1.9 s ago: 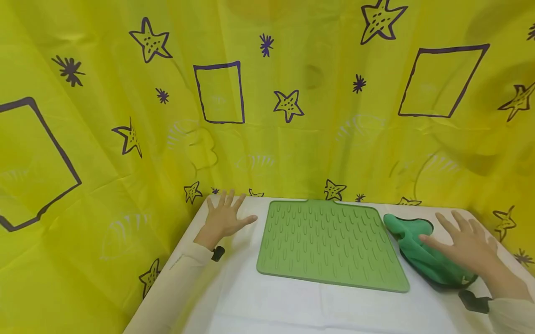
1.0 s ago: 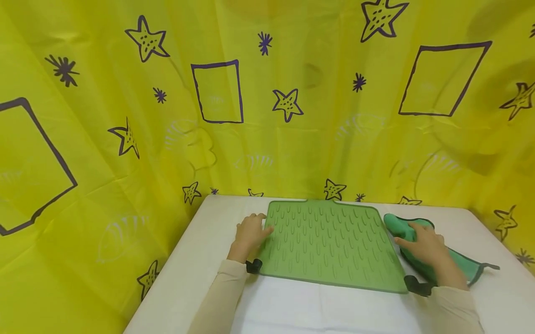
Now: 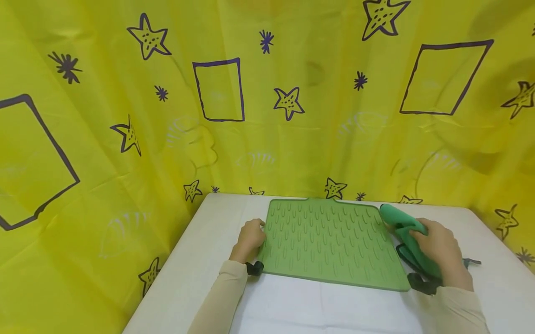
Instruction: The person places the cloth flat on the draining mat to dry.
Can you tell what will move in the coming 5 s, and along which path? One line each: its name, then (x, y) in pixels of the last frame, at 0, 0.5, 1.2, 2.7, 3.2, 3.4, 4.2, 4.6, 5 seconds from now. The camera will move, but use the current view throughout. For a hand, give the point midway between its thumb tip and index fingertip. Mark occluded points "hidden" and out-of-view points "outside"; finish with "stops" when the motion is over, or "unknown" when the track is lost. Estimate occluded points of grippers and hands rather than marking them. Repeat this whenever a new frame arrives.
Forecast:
green cloth with dark trim: (413, 241) (406, 232) (378, 228) (331, 227) (328, 234) (327, 235) (331, 237) stops
left hand: (266, 230) (266, 231) (266, 231) (266, 229) (266, 229) (266, 229) (286, 225) (310, 240) (316, 245)
right hand: (419, 229) (414, 215) (391, 206) (347, 210) (341, 218) (339, 223) (353, 228) (367, 238) (363, 239)

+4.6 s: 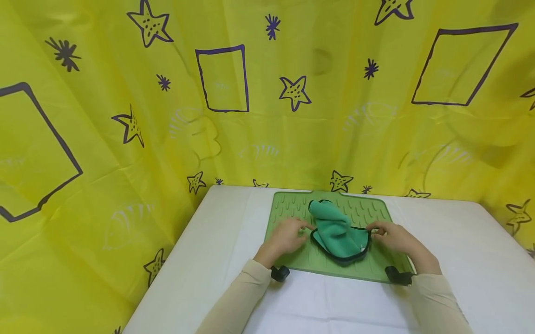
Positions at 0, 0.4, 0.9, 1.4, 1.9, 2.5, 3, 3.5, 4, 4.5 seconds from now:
left hand: (315, 234) (322, 240) (323, 243) (313, 233) (300, 219) (296, 237) (299, 234) (292, 234) (292, 238) (304, 229)
right hand: (373, 233) (370, 234) (371, 232) (376, 229) (383, 228) (383, 241) (379, 244) (383, 248) (380, 252) (372, 229)

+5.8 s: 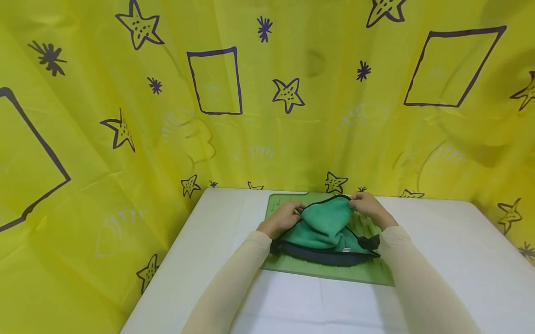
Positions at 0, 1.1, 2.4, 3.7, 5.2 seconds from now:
left hand: (307, 211) (304, 199) (294, 190) (291, 206) (286, 238)
right hand: (353, 204) (376, 199) (374, 200) (372, 217) (383, 255)

